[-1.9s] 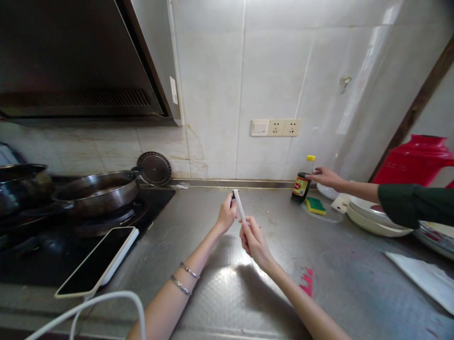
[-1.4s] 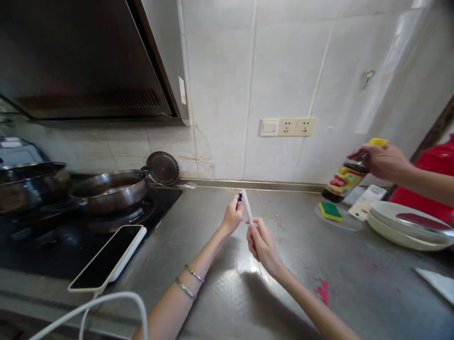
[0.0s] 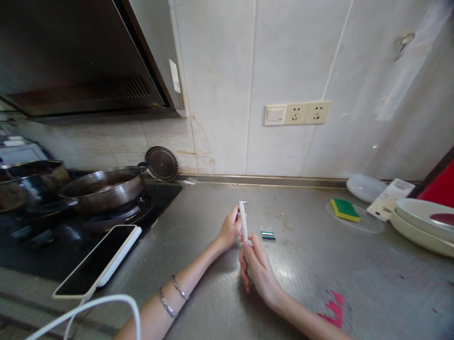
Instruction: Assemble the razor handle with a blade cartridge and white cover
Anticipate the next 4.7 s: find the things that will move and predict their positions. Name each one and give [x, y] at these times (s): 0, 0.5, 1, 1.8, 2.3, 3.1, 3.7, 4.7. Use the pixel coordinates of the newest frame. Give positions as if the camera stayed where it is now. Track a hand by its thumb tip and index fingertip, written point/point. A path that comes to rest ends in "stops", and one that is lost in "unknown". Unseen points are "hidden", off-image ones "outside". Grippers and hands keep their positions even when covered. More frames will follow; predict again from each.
black and silver razor handle: [239, 210] [241, 211] [242, 211] [244, 212] [247, 213] [245, 211] [242, 225] [246, 229]
white toothbrush: [245, 235] [248, 233] [244, 238] [256, 241] [258, 238] [259, 239] [261, 210] [263, 210]
right hand: [244, 236]/[243, 246] [245, 238]/[243, 248] [245, 240]/[242, 248] [254, 243]/[252, 252] [256, 243]/[253, 251] [258, 237]/[254, 245] [263, 210]/[264, 217] [263, 211]/[278, 221]

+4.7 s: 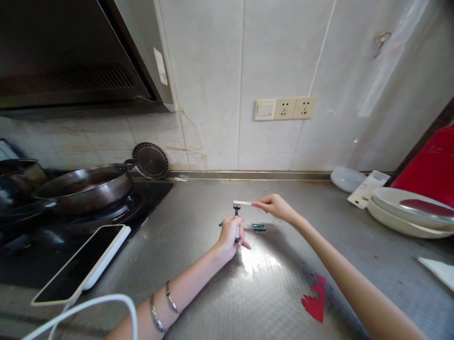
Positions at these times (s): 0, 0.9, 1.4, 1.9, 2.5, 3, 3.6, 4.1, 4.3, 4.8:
black and silver razor handle: [237, 223] [238, 223] [238, 223] [239, 225] [242, 224] [246, 217] stops
white toothbrush: [253, 204] [257, 204] [257, 205] [255, 206] [266, 190] [265, 237] [263, 239] [262, 247] [263, 242] [258, 246]
left hand: [245, 216]/[244, 219] [246, 217]/[244, 220] [246, 217]/[244, 220] [248, 217]/[246, 222] [249, 215]/[247, 219] [255, 220]/[252, 222] [259, 225]/[256, 224] stops
right hand: [254, 204]/[268, 214] [257, 205]/[267, 215] [258, 204]/[267, 215] [257, 205]/[261, 215] [266, 191]/[262, 197] [268, 238]/[264, 246] [263, 247]/[261, 259] [262, 250]/[257, 258] [262, 249]/[257, 256] [258, 249]/[256, 260]

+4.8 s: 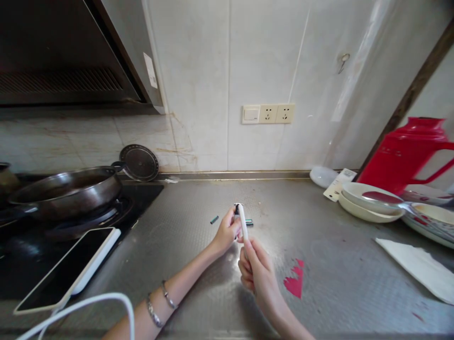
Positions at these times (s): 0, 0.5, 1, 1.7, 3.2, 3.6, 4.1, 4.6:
black and silver razor handle: [236, 212] [238, 214] [233, 213] [234, 214] [235, 223] [235, 223] [229, 218] [216, 206]
white toothbrush: [245, 236] [246, 232] [264, 219] [259, 211] [250, 208] [250, 204] [253, 208] [246, 223]
left hand: [245, 218]/[243, 216] [246, 219]/[244, 219] [240, 216]/[238, 219] [241, 217]/[241, 218] [241, 213]/[240, 217] [242, 214]/[240, 217] [236, 208]/[234, 212] [220, 197]/[219, 200]
right hand: [245, 238]/[244, 249] [243, 237]/[241, 247] [265, 225]/[257, 217] [261, 213]/[253, 210] [253, 209]/[247, 206] [252, 208]/[246, 205] [255, 210]/[249, 206] [243, 216]/[246, 229]

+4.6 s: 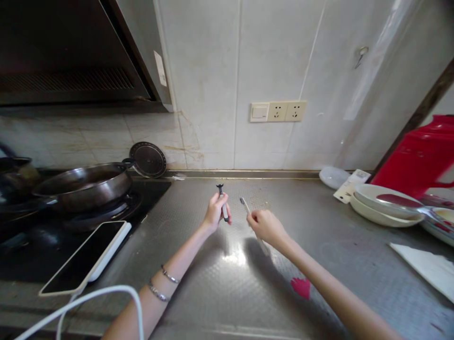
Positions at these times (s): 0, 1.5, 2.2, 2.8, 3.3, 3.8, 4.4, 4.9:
black and silver razor handle: [223, 204] [229, 211] [229, 208] [226, 208] [226, 205] [235, 208] [239, 212] [241, 213]
white toothbrush: [253, 222] [240, 240] stops
green and black blade cartridge: hidden [252, 219] [247, 208] [241, 205] [240, 201] [238, 189] [237, 192] [244, 193]
left hand: [228, 195]/[227, 198] [238, 204]/[233, 205] [238, 204]/[235, 205] [238, 202]/[235, 207] [232, 198]/[234, 203] [240, 203]/[237, 204] [245, 210]/[241, 210] [247, 214]/[243, 213]
right hand: [250, 215]/[253, 227] [255, 219]/[251, 220] [250, 209]/[248, 210] [247, 209]/[243, 203] [249, 203]/[244, 203] [245, 190]/[241, 193] [244, 193]/[241, 196] [250, 195]/[247, 199]

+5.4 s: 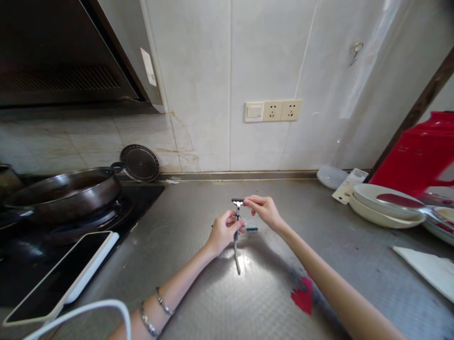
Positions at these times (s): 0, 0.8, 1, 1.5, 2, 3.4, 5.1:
left hand: [244, 222]/[239, 220] [246, 220]/[240, 221] [245, 219]/[240, 220] [246, 220]/[241, 220] [246, 219]/[241, 220] [242, 216]/[238, 216] [206, 222]/[207, 225]

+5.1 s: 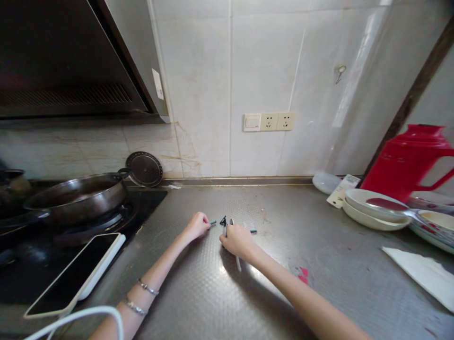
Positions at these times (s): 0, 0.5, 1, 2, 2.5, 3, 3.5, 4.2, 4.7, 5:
black and silver razor handle: hidden [223, 238] [226, 240] [226, 240] [226, 240] [226, 240] [225, 237] [258, 228] [303, 236] [305, 235]
green and black blade cartridge: hidden [222, 221] [223, 219] [223, 219] [223, 219] [223, 220] [222, 221] [252, 205] [289, 216] [289, 217]
green and black blade cartridge: [212, 224] [219, 211] [235, 217] [251, 225] stops
left hand: [209, 225]/[209, 228] [215, 213]/[215, 214] [232, 219]/[232, 219] [251, 238]/[248, 213] [251, 236]/[248, 213] [234, 219]/[233, 216] [225, 242]/[220, 244] [255, 231]/[248, 234] [238, 242]/[235, 242] [236, 242]/[234, 244]

